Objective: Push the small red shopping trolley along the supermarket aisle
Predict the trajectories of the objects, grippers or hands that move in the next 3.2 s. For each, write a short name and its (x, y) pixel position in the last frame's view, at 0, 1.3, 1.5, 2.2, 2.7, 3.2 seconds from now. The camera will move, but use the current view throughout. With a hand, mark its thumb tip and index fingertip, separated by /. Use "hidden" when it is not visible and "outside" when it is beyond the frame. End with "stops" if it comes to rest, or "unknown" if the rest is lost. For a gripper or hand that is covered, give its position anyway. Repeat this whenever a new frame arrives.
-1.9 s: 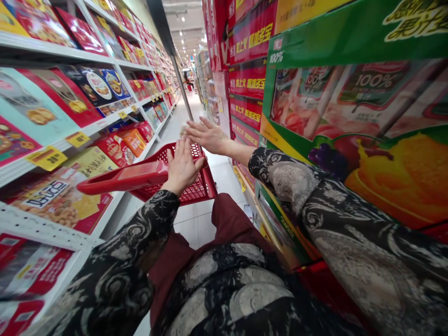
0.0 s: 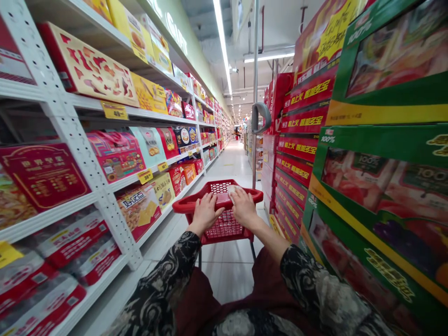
crumpled white wipe: (230, 190) (215, 194) (217, 190) (235, 197) (222, 199) (227, 198)
left hand: (221, 206)/(217, 195) (215, 201)/(215, 189) (228, 197)/(226, 186) (237, 205)/(234, 193) (224, 204)/(219, 192) (229, 204)/(227, 194)
right hand: (235, 204)/(231, 193) (219, 213)/(215, 195) unknown

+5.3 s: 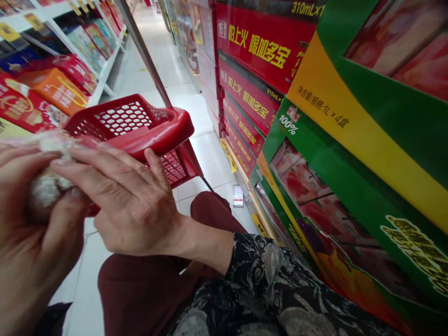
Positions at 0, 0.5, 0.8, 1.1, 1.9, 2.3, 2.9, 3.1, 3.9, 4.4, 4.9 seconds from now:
small red shopping trolley: (133, 140) (133, 138) (107, 150) (56, 175) (66, 203) (19, 215) (80, 194) (84, 195) (71, 198) (74, 199) (71, 199)
crumpled white wipe: hidden hidden hidden (67, 162) outside (76, 157) (55, 158) (38, 161) outside outside outside
right hand: (103, 196)/(58, 160) (109, 178)/(78, 150) (106, 181)/(73, 150) (122, 179)/(79, 144) (145, 169)/(108, 141) (148, 169)/(105, 136) (146, 173)/(106, 138) (145, 173)/(103, 139) (143, 175)/(97, 139) (145, 175)/(102, 139) (145, 176)/(102, 140)

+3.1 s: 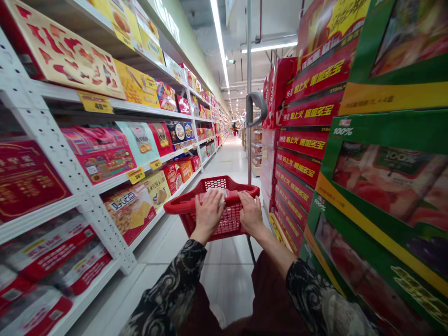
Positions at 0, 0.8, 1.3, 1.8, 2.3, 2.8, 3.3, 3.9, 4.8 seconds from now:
small red shopping trolley: (224, 210) (221, 210) (221, 210) (220, 210) (215, 213) (213, 211) (214, 211) (213, 210) (217, 211)
crumpled white wipe: (222, 195) (212, 197) (212, 198) (212, 198) (208, 200) (246, 194) (230, 190) (219, 191) (220, 189)
left hand: (222, 203)/(222, 194) (215, 201)/(215, 193) (213, 204)/(214, 194) (213, 205)/(214, 195) (210, 209)/(205, 192) (192, 208)/(189, 201) (197, 208)/(194, 202) (204, 209)/(200, 203) (206, 210)/(202, 203)
right hand: (244, 209)/(237, 193) (244, 209)/(236, 192) (244, 210)/(237, 193) (244, 210)/(237, 193) (208, 203)/(208, 193) (249, 198)/(244, 188) (235, 203)/(229, 189) (221, 204)/(218, 191) (224, 201)/(220, 189)

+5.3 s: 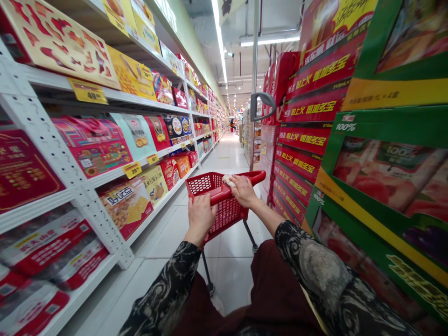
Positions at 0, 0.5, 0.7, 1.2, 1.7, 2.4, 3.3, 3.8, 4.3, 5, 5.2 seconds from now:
small red shopping trolley: (221, 203) (220, 203) (220, 203) (220, 205) (214, 195) (210, 202) (209, 205) (212, 207) (213, 210) (216, 211) (216, 213)
crumpled white wipe: (228, 181) (227, 180) (217, 191) (223, 186) (232, 183) (240, 185) (252, 186) (245, 191) (247, 193) (234, 201) (244, 197)
left hand: (215, 204)/(212, 195) (218, 206)/(216, 194) (221, 206)/(220, 195) (216, 204)/(209, 194) (228, 204)/(224, 193) (236, 204)/(229, 195) (238, 214)/(233, 196) (238, 215)/(233, 198) (237, 220)/(232, 201) (227, 226)/(224, 209) (221, 227)/(217, 212)
right hand: (234, 187)/(229, 178) (230, 187)/(225, 179) (220, 194)/(214, 188) (229, 197)/(223, 186) (238, 190)/(232, 181) (247, 191)/(241, 185) (257, 192)/(253, 184) (250, 202)/(244, 193) (251, 203)/(246, 192) (240, 211)/(233, 201) (249, 205)/(243, 196)

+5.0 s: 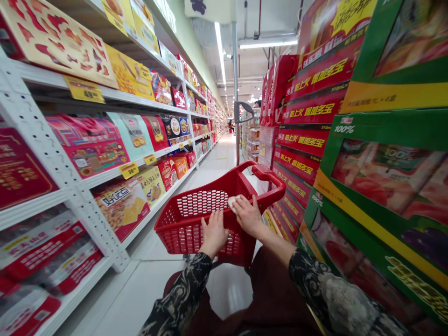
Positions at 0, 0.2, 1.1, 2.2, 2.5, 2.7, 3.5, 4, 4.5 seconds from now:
crumpled white wipe: (232, 203) (243, 198) (220, 206) (192, 221) (195, 221) (172, 225) (188, 220) (204, 217) (214, 207)
left hand: (225, 228)/(222, 211) (219, 229)/(215, 214) (210, 222)/(207, 208) (189, 225)/(188, 216) (189, 225)/(190, 215) (169, 229)/(169, 220) (185, 226)/(186, 216) (201, 222)/(201, 212) (215, 219)/(216, 207)
right hand: (238, 213)/(231, 203) (247, 207)/(242, 197) (224, 216)/(220, 206) (235, 212)/(231, 206) (234, 213)/(230, 208) (234, 213)/(229, 208) (234, 214)/(228, 207) (235, 214)/(228, 204) (216, 224)/(211, 206)

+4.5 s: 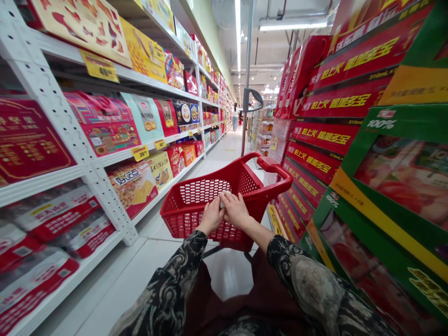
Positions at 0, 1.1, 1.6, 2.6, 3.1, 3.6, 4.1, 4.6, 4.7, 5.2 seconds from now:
crumpled white wipe: (222, 197) (242, 188) (244, 189) (206, 196) (181, 200) (182, 224) (190, 216) (201, 204) (205, 210) (213, 202)
left hand: (223, 208)/(224, 197) (203, 217)/(206, 202) (180, 222)/(171, 208) (169, 241)/(166, 227) (171, 236)/(166, 221) (175, 241)/(171, 224) (182, 237)/(182, 217) (195, 236)/(194, 216) (198, 237)/(197, 216) (207, 234)/(206, 213)
right hand: (223, 213)/(219, 195) (250, 195)/(244, 186) (250, 195)/(245, 187) (214, 201)/(209, 195) (190, 207)/(184, 201) (185, 231)/(180, 228) (196, 222)/(191, 220) (208, 213)/(201, 209) (211, 218)/(205, 216) (221, 211)/(213, 207)

